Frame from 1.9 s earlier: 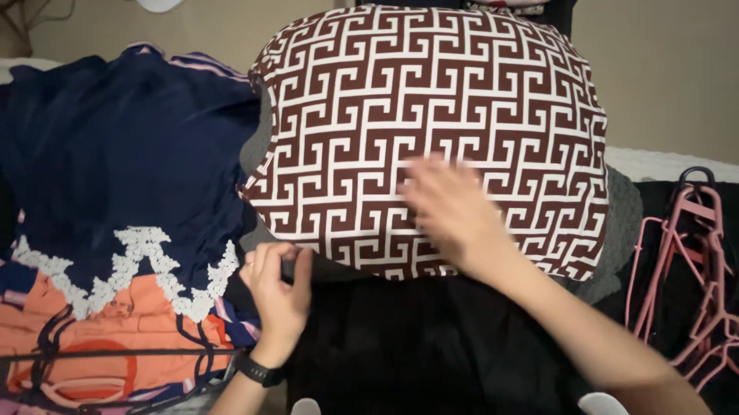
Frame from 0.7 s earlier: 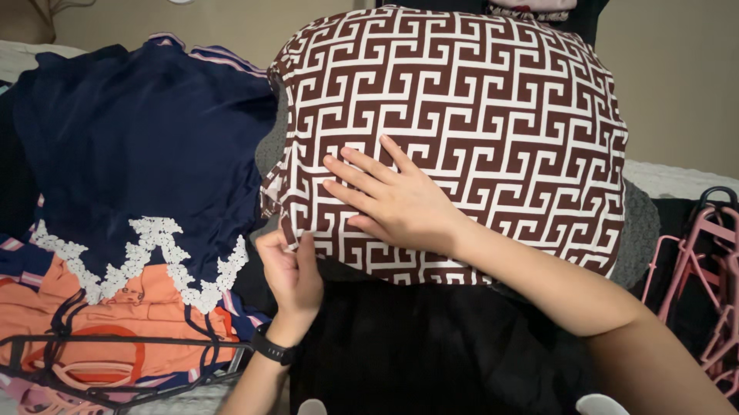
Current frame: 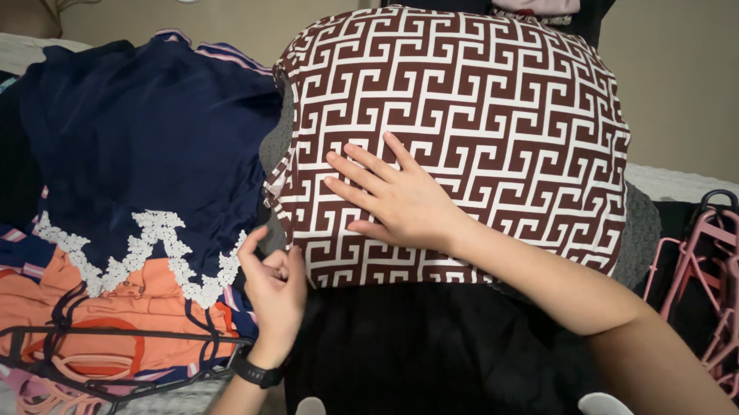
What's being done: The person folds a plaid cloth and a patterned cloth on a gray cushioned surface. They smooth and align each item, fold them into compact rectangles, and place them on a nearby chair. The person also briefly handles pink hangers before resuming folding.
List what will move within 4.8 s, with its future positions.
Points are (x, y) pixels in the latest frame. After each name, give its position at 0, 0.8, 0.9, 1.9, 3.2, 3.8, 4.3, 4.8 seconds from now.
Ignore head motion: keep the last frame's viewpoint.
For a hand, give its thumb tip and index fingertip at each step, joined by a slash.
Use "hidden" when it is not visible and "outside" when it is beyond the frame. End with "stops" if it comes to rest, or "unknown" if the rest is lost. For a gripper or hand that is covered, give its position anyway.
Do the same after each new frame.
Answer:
brown and white geometric patterned cloth: (450, 146) (456, 146) (456, 146) (449, 147) (459, 155) (451, 171) (442, 171) (445, 163)
left hand: (294, 249)/(266, 229) (296, 211)/(279, 195) (286, 209)/(271, 200) (263, 154)/(263, 124) (387, 60)/(393, 15) (327, 42)/(331, 51) (360, 25)/(352, 46) (327, 20)/(332, 24)
right hand: (351, 229)/(328, 178) (330, 249)/(306, 200) (328, 250)/(302, 200) (383, 201)/(379, 162) (545, 85)/(569, 38) (563, 54)/(563, 47) (547, 45)/(544, 57) (574, 29)/(569, 30)

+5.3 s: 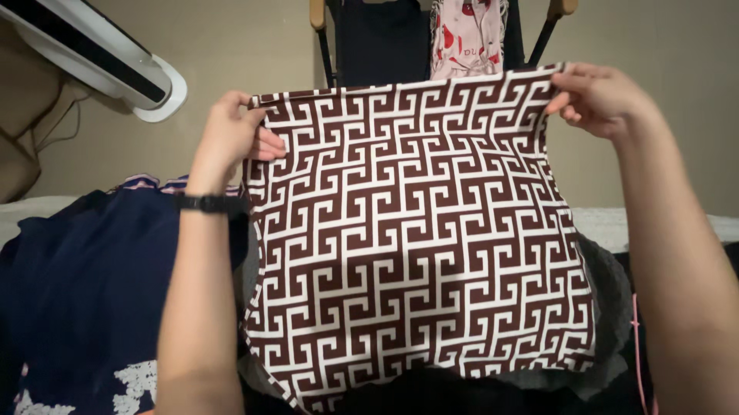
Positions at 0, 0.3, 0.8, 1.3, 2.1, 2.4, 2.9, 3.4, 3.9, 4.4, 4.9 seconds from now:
brown and white geometric patterned cloth: (416, 236) (419, 265) (420, 268) (425, 274) (426, 272) (423, 269) (420, 267) (419, 271) (419, 269) stops
left hand: (261, 111)/(263, 108) (262, 199)/(259, 183) (265, 228)/(255, 223) (270, 236)/(244, 199) (273, 232)/(263, 205) (279, 237)/(267, 204) (277, 241)/(265, 202) (287, 271)/(262, 226) (277, 265)/(271, 232) (275, 260)/(266, 222) (278, 270)/(244, 231)
right hand: (557, 75)/(551, 83) (608, 149)/(593, 147) (609, 220)/(588, 222) (608, 224)/(595, 182) (575, 183)/(563, 157) (572, 170)/(566, 149) (566, 173)/(559, 151) (578, 224)/(574, 177) (593, 219)/(576, 196) (594, 216)/(583, 186) (579, 229)/(585, 186)

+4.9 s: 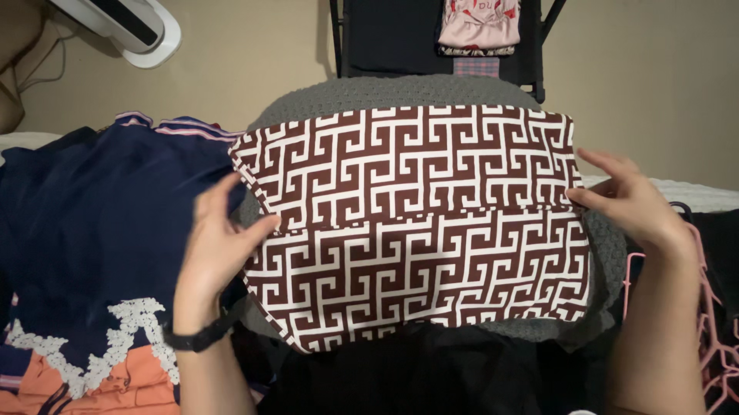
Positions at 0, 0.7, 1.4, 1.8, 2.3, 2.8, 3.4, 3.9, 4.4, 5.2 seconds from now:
brown and white geometric patterned cloth: (413, 219) (411, 227) (410, 226) (412, 226) (411, 227) (409, 229) (418, 221) (418, 195) (414, 204) (416, 197)
left hand: (268, 217)/(233, 175) (414, 180)/(395, 132) (337, 168)/(306, 128) (270, 128)/(264, 131) (261, 122)/(248, 141) (247, 114)/(237, 149) (239, 100)/(221, 130) (273, 61)/(255, 84) (226, 90)/(235, 122) (304, 182)/(308, 145)
right hand: (572, 191)/(582, 149) (436, 179)/(446, 127) (507, 150)/(523, 111) (535, 112)/(541, 115) (542, 106)/(545, 126) (558, 132)/(547, 135) (608, 115)/(594, 115) (583, 89)/(573, 97) (569, 159)/(572, 125) (539, 183)/(531, 124)

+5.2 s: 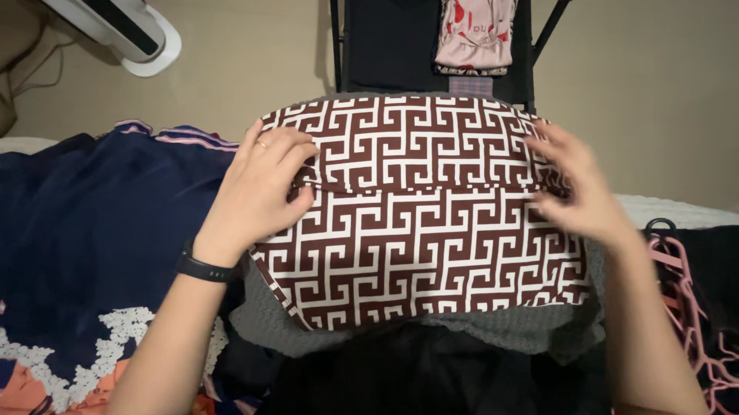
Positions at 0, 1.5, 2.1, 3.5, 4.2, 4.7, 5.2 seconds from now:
brown and white geometric patterned cloth: (416, 207) (416, 197) (416, 195) (415, 155) (419, 156) (410, 155) (411, 157)
left hand: (305, 190)/(310, 154) (385, 290)/(384, 239) (310, 317)/(318, 297) (279, 159)/(273, 171) (274, 141)/(279, 144) (254, 163)/(249, 164) (214, 179)/(197, 184)
right hand: (536, 196)/(529, 138) (459, 287)/(473, 232) (569, 264)/(568, 240) (572, 158)/(560, 149) (592, 133)/(577, 123) (569, 161)/(586, 136) (568, 165)/(581, 148)

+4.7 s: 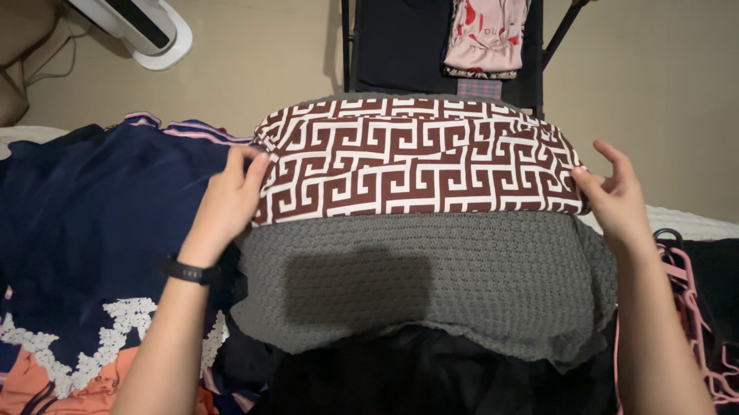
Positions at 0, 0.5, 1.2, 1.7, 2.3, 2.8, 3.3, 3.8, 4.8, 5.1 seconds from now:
left hand: (262, 160)/(257, 160) (222, 174)/(205, 179) (415, 129)/(407, 124) (411, 123)/(415, 117) (423, 122)/(429, 114) (420, 123)/(420, 124) (416, 104)/(418, 95) (365, 117)/(362, 120) (354, 111)/(352, 116) (348, 101)/(344, 103)
right hand: (579, 171)/(597, 146) (577, 175)/(591, 159) (577, 183)/(578, 189) (572, 185)/(575, 193) (572, 188)/(573, 194) (565, 191)/(568, 193) (563, 193)/(568, 194) (566, 177)/(569, 192) (559, 182)/(568, 186) (559, 181)/(568, 185)

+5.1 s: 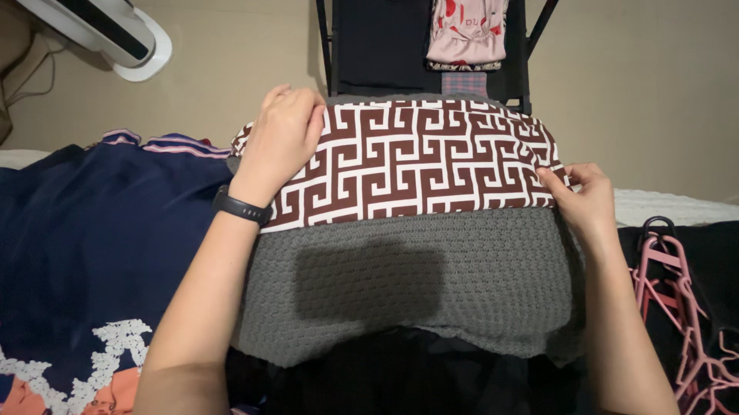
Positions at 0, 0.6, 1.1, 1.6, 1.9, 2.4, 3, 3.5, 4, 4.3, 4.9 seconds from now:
left hand: (320, 109)/(316, 111) (280, 125)/(278, 125) (271, 115)/(266, 112) (288, 136)/(273, 133) (288, 125)/(266, 114) (494, 170)/(508, 153) (508, 193)/(518, 152) (509, 195)/(514, 148) (459, 146)/(457, 131) (465, 130)/(460, 113) (465, 126)/(457, 111)
right hand: (542, 173)/(552, 176) (543, 174)/(553, 177) (544, 174)/(554, 176) (546, 140)/(540, 147) (547, 122)/(548, 122) (546, 140)/(541, 122) (557, 161)/(558, 129) (553, 178)/(551, 163) (477, 156)/(478, 147) (466, 169)/(468, 157) (464, 168)/(466, 156)

